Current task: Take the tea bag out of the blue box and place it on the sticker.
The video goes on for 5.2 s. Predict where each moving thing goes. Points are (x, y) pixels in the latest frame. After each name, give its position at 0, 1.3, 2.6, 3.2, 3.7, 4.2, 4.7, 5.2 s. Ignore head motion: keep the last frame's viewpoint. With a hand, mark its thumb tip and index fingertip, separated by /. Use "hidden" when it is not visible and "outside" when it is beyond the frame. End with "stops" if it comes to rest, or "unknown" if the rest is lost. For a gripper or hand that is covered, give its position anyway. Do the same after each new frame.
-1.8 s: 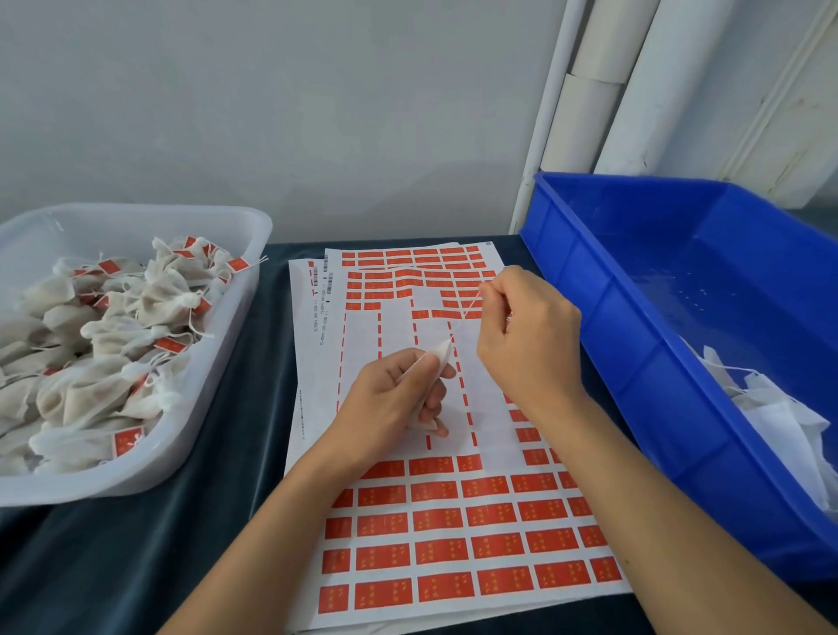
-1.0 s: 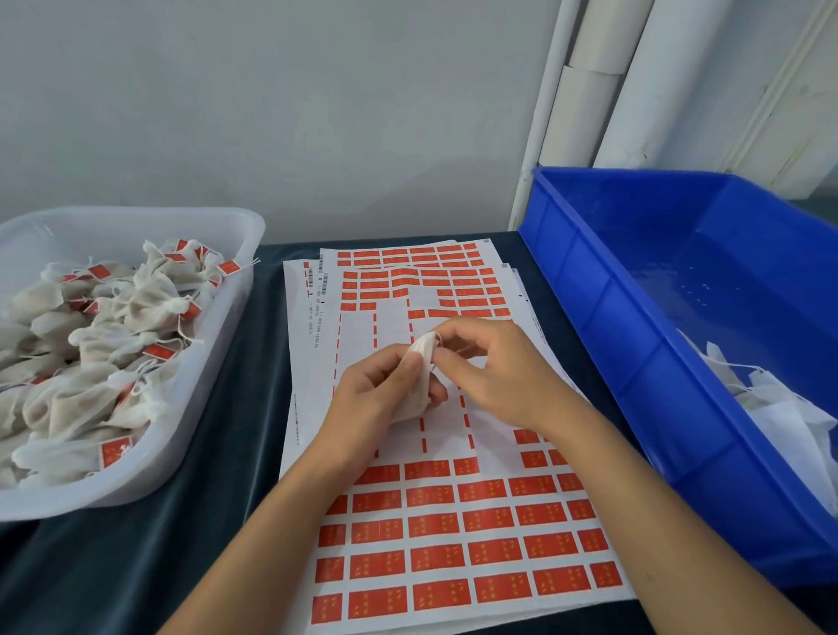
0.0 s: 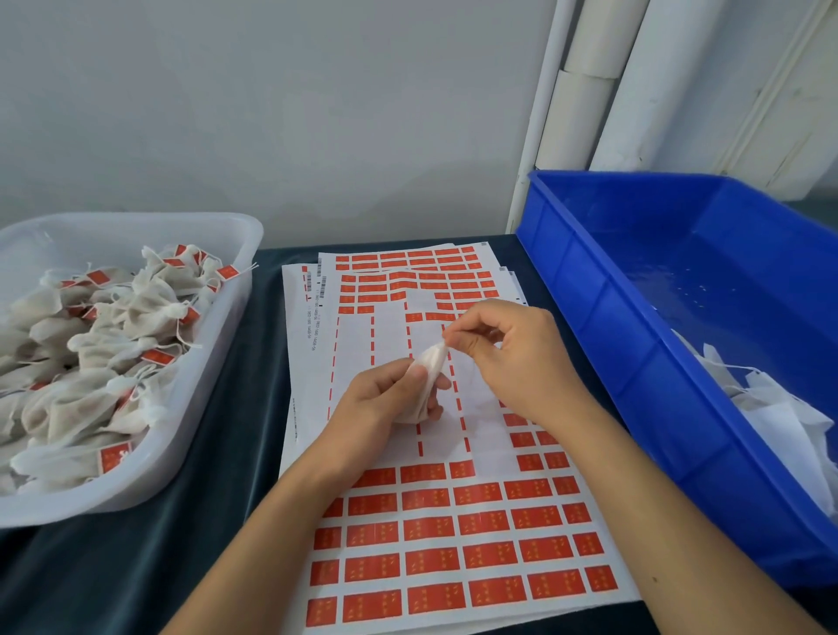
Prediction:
white tea bag with string: (422, 381) (425, 396) (416, 391) (409, 381) (405, 381) (403, 382) (409, 380) (428, 394)
left hand: (427, 363)/(447, 386) (446, 381)/(446, 397) (433, 381)/(439, 393) (416, 358)/(435, 383) (418, 364)/(431, 389) (422, 365)/(431, 392) (421, 357)/(431, 366) (433, 366)/(451, 388)
right hand: (446, 336)/(442, 335) (436, 365)/(429, 369) (434, 362)/(431, 367) (430, 383)/(425, 370) (425, 380)/(429, 370) (424, 382)/(430, 376) (447, 358)/(451, 362) (467, 346)/(476, 350)

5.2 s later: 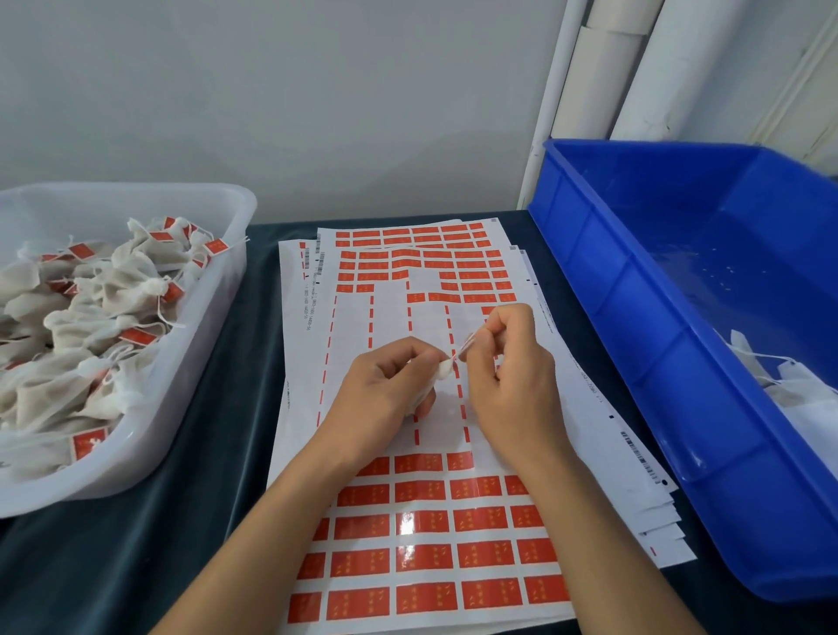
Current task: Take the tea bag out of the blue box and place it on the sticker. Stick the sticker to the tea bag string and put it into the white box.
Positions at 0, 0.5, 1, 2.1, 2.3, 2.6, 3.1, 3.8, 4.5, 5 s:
white tea bag with string: (429, 380) (420, 388) (424, 387) (408, 391) (408, 411) (407, 401) (406, 385) stops
red sticker: hidden hidden (513, 372) (513, 372) (513, 372) (513, 372) (496, 369) (495, 369) (501, 356) (509, 351)
sheet of red stickers: (428, 418) (428, 418) (428, 418) (428, 418) (428, 418) (423, 412) (413, 403) stops
left hand: (436, 350)/(455, 375) (431, 355)/(448, 362) (433, 356)/(449, 368) (445, 362)/(457, 382) (428, 352)/(440, 367) (412, 344)/(420, 352) (429, 357)/(438, 363) stops
right hand: (473, 329)/(483, 333) (486, 328)/(478, 317) (460, 331)/(454, 330) (527, 299)/(506, 305) (532, 319)/(532, 344) (467, 367)/(510, 360) (449, 368)/(484, 339) (469, 355)/(489, 337) (480, 349)/(492, 342) (487, 343)/(497, 340)

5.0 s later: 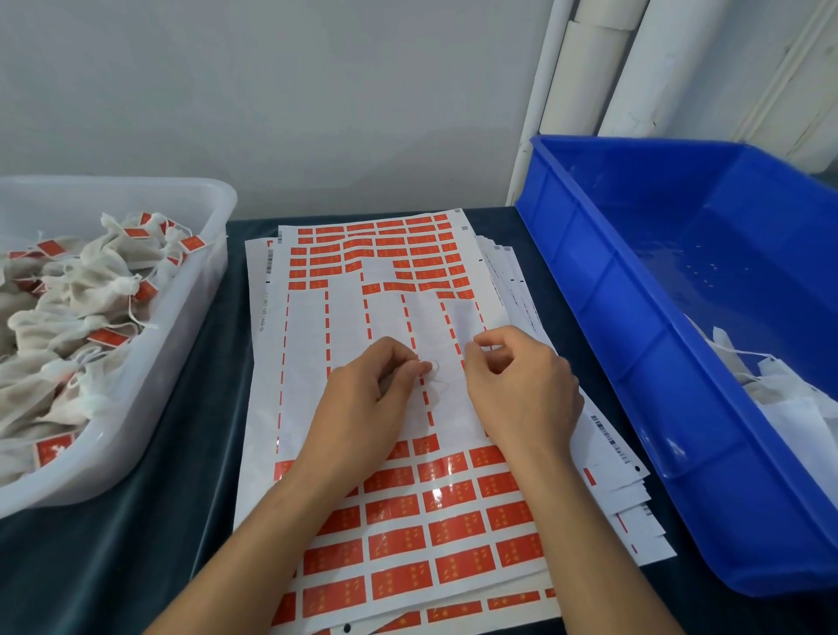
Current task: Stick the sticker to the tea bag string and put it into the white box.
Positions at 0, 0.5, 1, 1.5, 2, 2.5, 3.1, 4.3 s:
white tea bag with string: (389, 386) (389, 386) (393, 402) (391, 403) (389, 406) (387, 413) (390, 417) (382, 419)
red sticker: (490, 351) (485, 348) (511, 345) (540, 316) (497, 312) (471, 327) (435, 317) (475, 321)
left hand: (418, 358)/(424, 363) (415, 358)/(424, 362) (389, 342)/(400, 355) (388, 339)/(395, 350) (386, 333)/(395, 347) (393, 340)/(400, 354) (412, 351)/(421, 366) (399, 351)/(429, 382)
right hand: (472, 341)/(482, 338) (476, 346)/(482, 331) (529, 326)/(523, 308) (560, 311)/(557, 291) (519, 310)/(501, 298) (503, 328)/(472, 323) (423, 354)/(441, 313) (495, 308)/(493, 301)

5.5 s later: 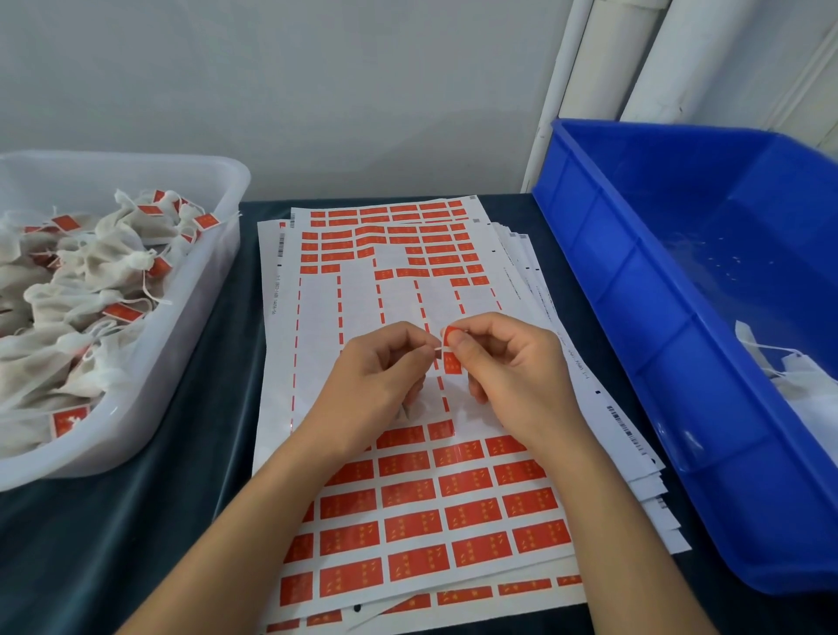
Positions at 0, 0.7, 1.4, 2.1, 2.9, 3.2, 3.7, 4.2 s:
white tea bag with string: (401, 410) (402, 411) (403, 404) (399, 403) (400, 401) (402, 401) (392, 388) (389, 386)
red sticker: (452, 351) (449, 350) (437, 341) (430, 340) (425, 336) (429, 338) (445, 344) (434, 339)
left hand: (425, 343)/(444, 357) (425, 339)/(444, 356) (423, 331)/(435, 349) (420, 332)/(430, 350) (420, 327)/(426, 340) (425, 330)/(431, 341) (423, 334)/(423, 322) (436, 346)/(440, 324)
right hand: (454, 335)/(448, 328) (446, 334)/(445, 326) (444, 333)/(435, 303) (443, 338)/(435, 342) (450, 329)/(441, 333) stops

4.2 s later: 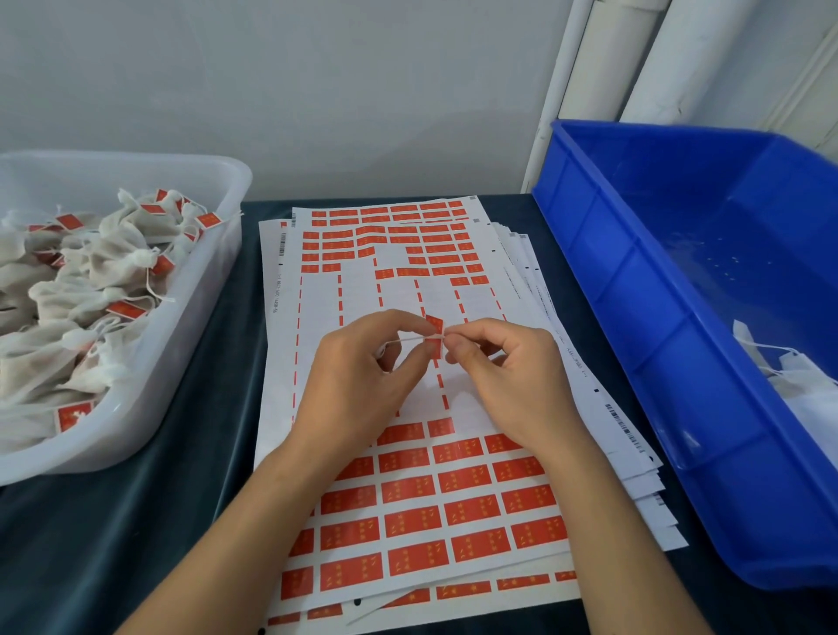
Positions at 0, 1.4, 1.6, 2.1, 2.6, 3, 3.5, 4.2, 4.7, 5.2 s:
white tea bag with string: (389, 384) (388, 404) (388, 404) (389, 404) (389, 401) (392, 402) (394, 405) (394, 405) (395, 407) (400, 410)
red sticker: (433, 338) (442, 352) (441, 353) (442, 353) (433, 349) (440, 355) (438, 359) (439, 361) (448, 366) (449, 367)
left hand: (436, 344)/(439, 323) (433, 342)/(438, 344) (433, 342)/(437, 345) (435, 342)/(436, 350) (418, 334)/(426, 351) (423, 336)/(432, 355) (428, 341)/(435, 354) (423, 337)/(436, 358) (426, 344)/(438, 366) (430, 346)/(441, 365)
right hand: (449, 335)/(441, 332) (455, 320)/(452, 328) (455, 320)/(451, 328) (456, 321)/(451, 327) (435, 343)/(428, 328) (449, 336)/(435, 336) (442, 339)/(438, 347) (441, 339)/(435, 349) (447, 341)/(441, 357) (446, 342)/(440, 360)

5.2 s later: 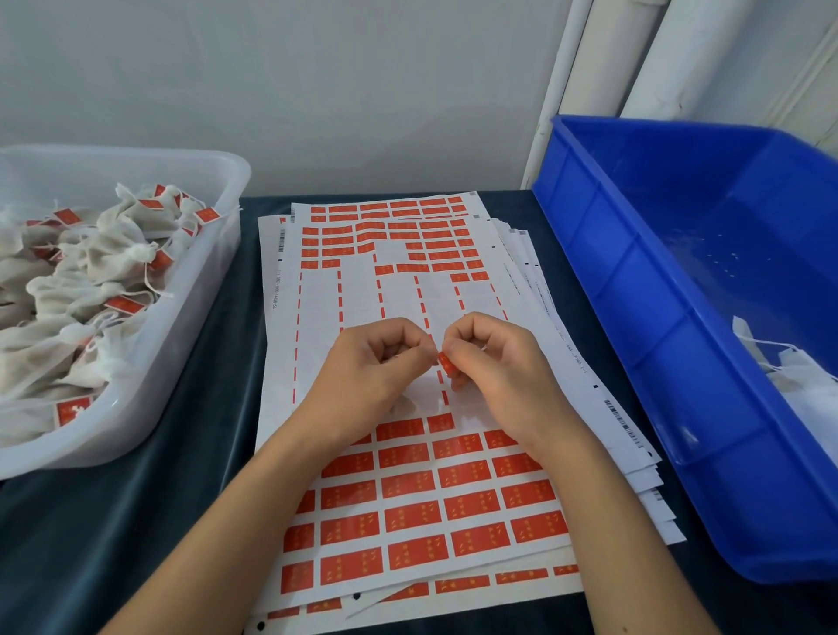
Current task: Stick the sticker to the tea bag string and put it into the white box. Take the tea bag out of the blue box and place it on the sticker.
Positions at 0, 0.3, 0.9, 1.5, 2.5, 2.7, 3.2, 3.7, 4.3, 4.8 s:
white tea bag with string: (399, 406) (406, 405) (400, 389) (184, 226) (158, 274) stops
red sticker: (448, 363) (445, 365) (446, 331) hidden hidden hidden (204, 296) stops
left hand: (429, 342)/(440, 361) (425, 343)/(441, 362) (416, 343)/(407, 344) (141, 181)/(129, 187) (295, 263)/(306, 264) (406, 300)/(409, 278) (470, 354)/(460, 328) stops
right hand: (445, 337)/(439, 355) (443, 340)/(438, 356) (450, 319)/(450, 317) (136, 283)/(147, 168) (296, 311)/(300, 265) (406, 329)/(416, 308) (533, 268)/(550, 281) (758, 370)/(785, 354) (739, 341)/(790, 327) (707, 313)/(707, 299)

